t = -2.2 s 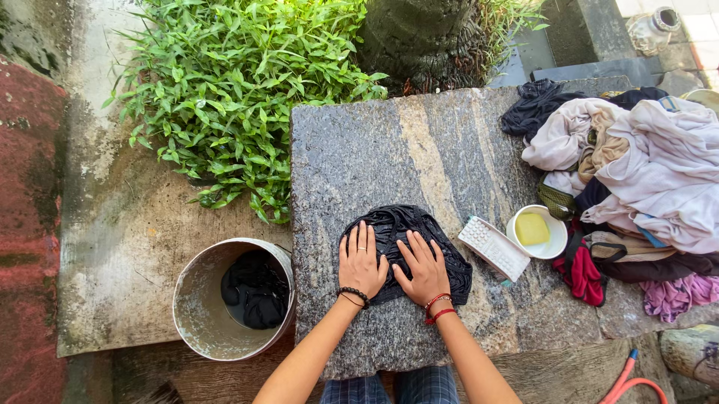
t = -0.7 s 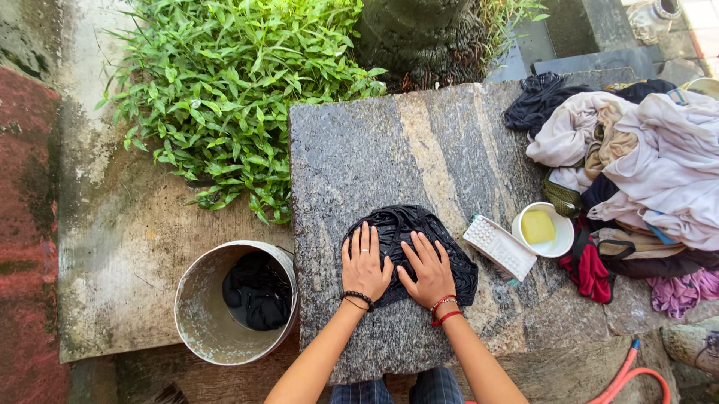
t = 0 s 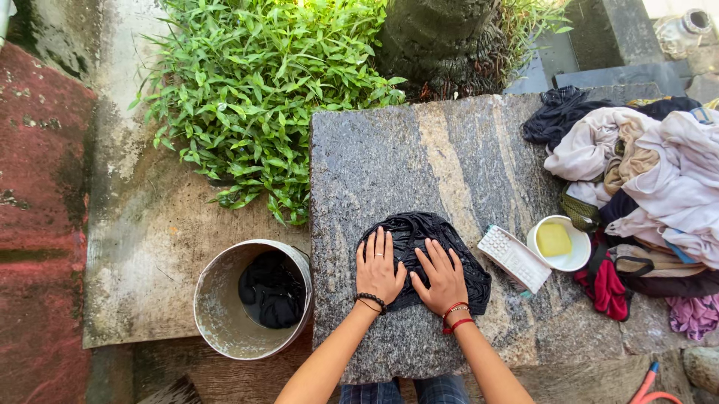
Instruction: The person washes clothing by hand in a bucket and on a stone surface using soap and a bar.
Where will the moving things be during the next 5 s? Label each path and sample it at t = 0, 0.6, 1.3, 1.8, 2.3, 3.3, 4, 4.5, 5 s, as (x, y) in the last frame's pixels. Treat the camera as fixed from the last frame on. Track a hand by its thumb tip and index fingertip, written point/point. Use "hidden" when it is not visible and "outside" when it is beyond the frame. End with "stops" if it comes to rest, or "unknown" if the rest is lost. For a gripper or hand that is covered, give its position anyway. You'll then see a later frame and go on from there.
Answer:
left hand: (400, 263)/(385, 232) (404, 262)/(389, 229) (410, 262)/(396, 234) (411, 260)/(398, 232) (411, 259)/(398, 231) (412, 265)/(391, 231) (427, 271)/(392, 230) (423, 270)/(414, 260) (448, 288)/(432, 270)
right hand: (413, 272)/(417, 247) (416, 274)/(422, 247) (425, 281)/(424, 243) (425, 279)/(424, 241) (425, 276)/(423, 239) (422, 266)/(417, 234) (447, 274)/(442, 241) (466, 297)/(459, 276) (471, 305)/(466, 277)

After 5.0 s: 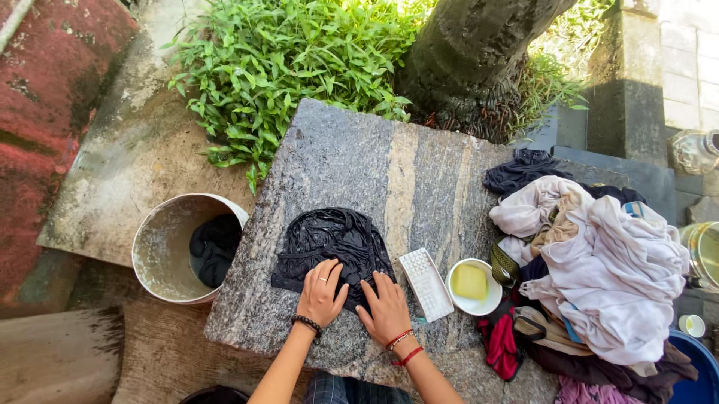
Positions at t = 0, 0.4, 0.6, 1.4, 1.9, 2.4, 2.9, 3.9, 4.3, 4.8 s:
left hand: (346, 284)/(338, 264) (346, 289)/(337, 266) (346, 289)/(337, 266) (355, 298)/(352, 279) (353, 300)/(349, 280) (351, 299)/(348, 281) (352, 295)/(348, 276) (355, 292)/(351, 274) stops
right hand: (359, 307)/(364, 280) (358, 303)/(363, 282) (359, 303)/(364, 282) (456, 274)/(466, 263) stops

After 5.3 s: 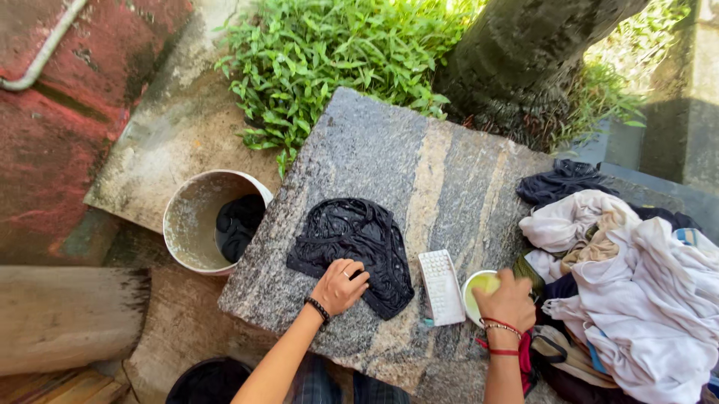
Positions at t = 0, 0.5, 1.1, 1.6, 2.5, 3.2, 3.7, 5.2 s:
yellow soap bar: (490, 287) (432, 253) (364, 213) (367, 210) (369, 210) (370, 208) (371, 210) (366, 216)
left hand: (365, 287)/(366, 274) (362, 289)/(352, 293) (369, 292)/(351, 288) (369, 289)/(351, 286) (370, 291)/(352, 287) (371, 289)/(353, 287) (371, 289)/(352, 287) (316, 273)/(313, 257)
right hand: (469, 286)/(491, 275) (343, 220)/(351, 220) (345, 221)/(355, 224) (346, 221)/(354, 221) (348, 221)/(355, 222) (350, 221)/(357, 221) (350, 223)/(357, 221) (345, 222)/(351, 222)

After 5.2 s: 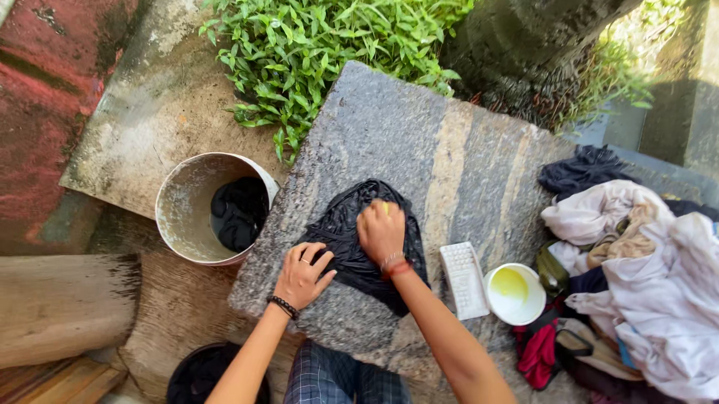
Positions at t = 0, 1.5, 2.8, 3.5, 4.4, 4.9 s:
wet black underwear: (362, 247) (332, 244) (347, 257) (363, 267) (388, 225) (371, 224)
yellow soap bar: (384, 211) hidden (424, 316) (479, 322) stops
white plastic scrub brush: (464, 281) (464, 281) (464, 281) (464, 281) (464, 281) (454, 259)
left hand: (332, 271)/(328, 255) (305, 268)/(298, 265) (304, 273)/(297, 265) (347, 300)/(346, 287) (312, 235)/(321, 224) (354, 282)/(360, 262)
right hand: (360, 216)/(366, 216) (356, 218)/(362, 231) (420, 317)/(427, 302) (371, 298)/(378, 280) (414, 291)/(411, 278) (432, 256)/(448, 227)

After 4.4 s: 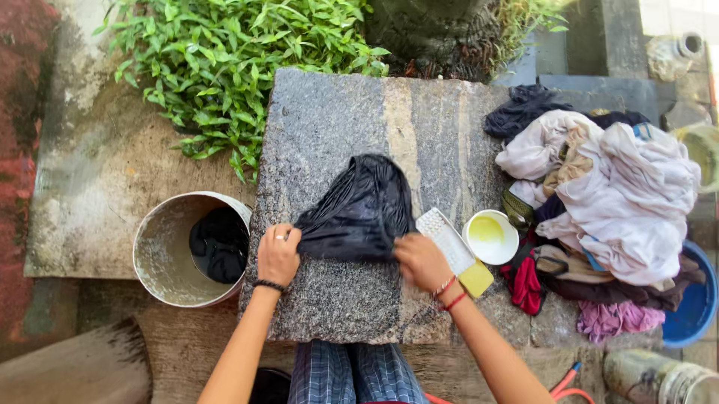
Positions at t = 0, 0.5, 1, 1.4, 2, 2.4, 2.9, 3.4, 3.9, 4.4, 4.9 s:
wet black underwear: (359, 213) (344, 217) (332, 212) (331, 210) (329, 207) (337, 214) (339, 215) (337, 207) (374, 193) (347, 206) (360, 165)
white plastic scrub brush: (445, 240) (430, 221) (385, 145) (383, 143) (374, 173) (404, 179) (403, 241) (403, 285) (400, 280) stops
left hand: (294, 247)/(299, 234) (348, 274)/(347, 255) (331, 271)/(336, 264) (332, 268)/(338, 260) (333, 265)/(336, 262) (336, 275)/(339, 269) (343, 276)/(342, 266) (376, 222)/(370, 219) (323, 144)/(325, 137) (302, 227)/(295, 223) (297, 151)/(290, 143)
right hand: (403, 263)/(396, 252) (408, 226)/(413, 195) (352, 136)/(355, 122) (349, 161)/(351, 157) (356, 171)/(357, 168) (383, 183)/(380, 165) (385, 230)/(402, 211) (377, 271)/(400, 247) (423, 194)/(418, 185) (361, 220)/(379, 213) (433, 147)/(423, 141)

